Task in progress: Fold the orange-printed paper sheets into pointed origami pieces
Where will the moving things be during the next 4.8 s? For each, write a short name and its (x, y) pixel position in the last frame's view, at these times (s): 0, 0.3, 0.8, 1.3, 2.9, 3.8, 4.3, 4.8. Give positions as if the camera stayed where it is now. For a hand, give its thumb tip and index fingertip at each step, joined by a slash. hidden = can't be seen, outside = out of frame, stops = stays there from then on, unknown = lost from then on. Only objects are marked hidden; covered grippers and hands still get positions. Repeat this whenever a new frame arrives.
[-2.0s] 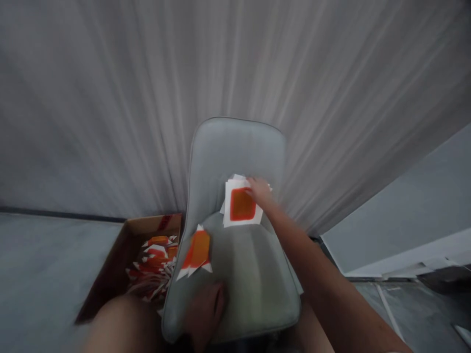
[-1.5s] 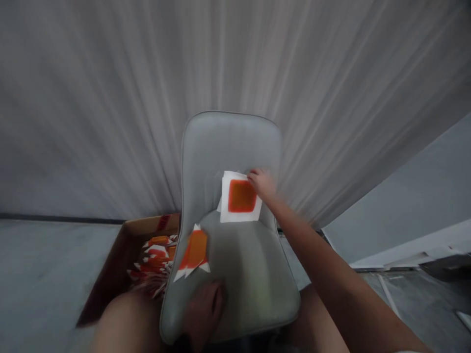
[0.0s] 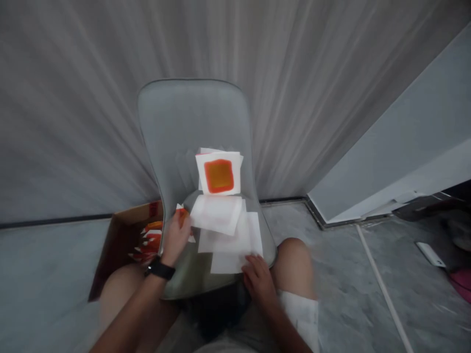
orange-printed paper sheet: (237, 249) (239, 246) (240, 248) (241, 250) (240, 238) (240, 236) (241, 236) (245, 234)
loose orange-printed paper sheets: (219, 219) (222, 216) (230, 220) hidden hidden (220, 175) stops
right hand: (251, 271)/(244, 268) (251, 268)/(243, 266) (250, 269)/(243, 266) (251, 268)/(244, 266) (250, 266)/(244, 264) (250, 265)/(243, 261) (251, 265)/(244, 261) (258, 260)/(250, 250)

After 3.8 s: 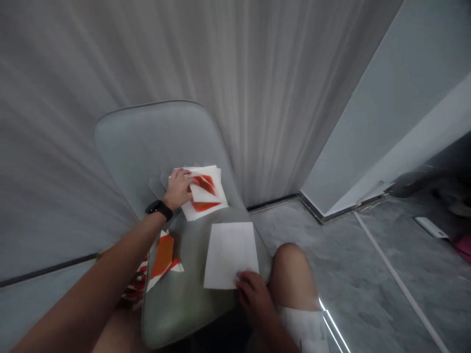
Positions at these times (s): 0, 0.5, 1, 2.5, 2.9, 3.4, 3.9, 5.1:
orange-printed paper sheet: (231, 255) (232, 254) (236, 251) (222, 267) stops
left hand: (194, 190)/(199, 182) (203, 175)/(202, 171) (208, 214)/(211, 208) (212, 291)/(212, 273) (212, 285)/(211, 268) stops
right hand: (246, 286)/(237, 284) (247, 286)/(237, 283) (254, 278)/(244, 268) (238, 256)/(243, 247) (236, 268)/(236, 251) stops

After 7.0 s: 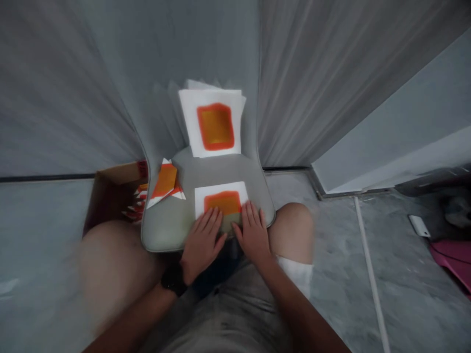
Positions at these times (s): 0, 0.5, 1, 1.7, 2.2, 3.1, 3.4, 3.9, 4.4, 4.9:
left hand: (224, 233)/(224, 212) (222, 233)/(221, 211) (221, 235)/(223, 213) (217, 216)/(219, 209) (209, 213)/(216, 206) (217, 218)/(223, 207) (217, 217)/(223, 206) (216, 217)/(223, 206) (219, 221)/(219, 203) (214, 223)/(203, 199)
right hand: (235, 220)/(242, 203) (154, 285)/(175, 260) (188, 256)/(193, 233) (238, 209)/(236, 207) (236, 201)/(238, 204) (230, 207)/(230, 196) (230, 207)/(231, 195) (230, 208)/(231, 196) (227, 211)/(231, 196) (222, 218)/(235, 196)

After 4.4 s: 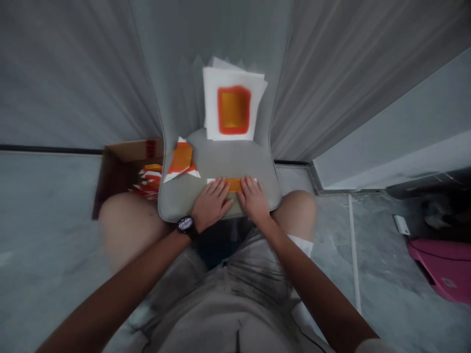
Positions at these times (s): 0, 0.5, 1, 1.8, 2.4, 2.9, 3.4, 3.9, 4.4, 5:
orange-printed paper sheet: (233, 184) (231, 184) (230, 187) (234, 183) (230, 183) (230, 187) (230, 186) (233, 195) (234, 188) (233, 191)
left hand: (231, 199)/(231, 183) (227, 200)/(217, 178) (228, 201)/(217, 180) (239, 207)/(238, 188) (218, 207)/(216, 187) (218, 207)/(212, 188) (219, 206)/(205, 185) (220, 211)/(225, 202) (220, 199)/(225, 192) (224, 207)/(227, 203)
right hand: (238, 191)/(242, 178) (234, 196)/(246, 178) (241, 203)/(243, 189) (251, 200)/(251, 187) (235, 187)/(239, 176) (232, 191)/(235, 179) (234, 189)/(233, 180) (237, 209)/(232, 205) (240, 194)/(237, 194) (242, 204)/(237, 201)

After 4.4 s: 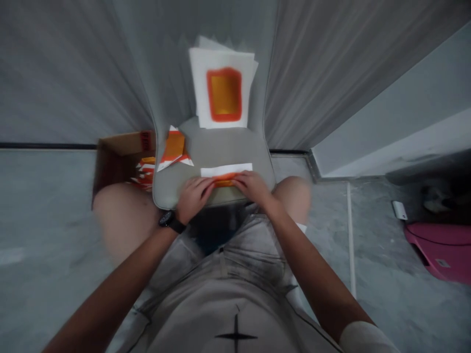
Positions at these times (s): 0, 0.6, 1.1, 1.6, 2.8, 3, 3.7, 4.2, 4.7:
left hand: (213, 186)/(218, 180) (217, 194)/(220, 191) (220, 196)/(231, 189) (220, 197)/(230, 185) (217, 200)/(219, 183) (216, 201)/(219, 183) (209, 202)/(209, 185) (251, 209)/(251, 187) (226, 207)/(224, 186)
right hand: (233, 181)/(231, 182) (235, 191)/(231, 188) (234, 179)/(231, 178) (234, 193)/(231, 180) (227, 193)/(233, 176) (213, 199)/(216, 182) (236, 193)/(245, 179) (242, 196)/(243, 180) (240, 193)/(244, 180)

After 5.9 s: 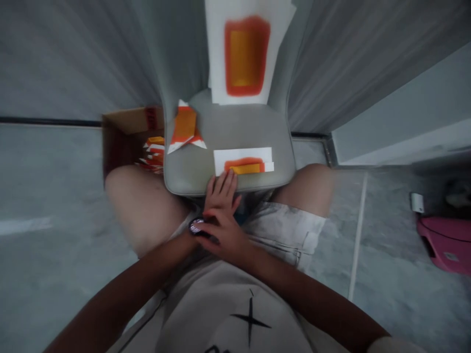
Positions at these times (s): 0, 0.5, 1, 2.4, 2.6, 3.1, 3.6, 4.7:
orange-printed paper sheet: (244, 163) (245, 162) (246, 163) (245, 163) (245, 164) (244, 163) (248, 153) (251, 164)
left hand: (240, 195)/(239, 173) (241, 195)/(239, 173) (241, 195)/(239, 174) (236, 193)/(229, 170) (236, 193)/(228, 170) (234, 193)/(228, 170) (242, 173)/(238, 156) (250, 176)/(247, 163)
right hand: (198, 237)/(196, 224) (202, 231)/(198, 223) (202, 236)/(196, 225) (253, 176)/(264, 159) (253, 176)/(265, 159) (255, 168)/(260, 152) (250, 158)/(254, 142) (257, 166)/(262, 152)

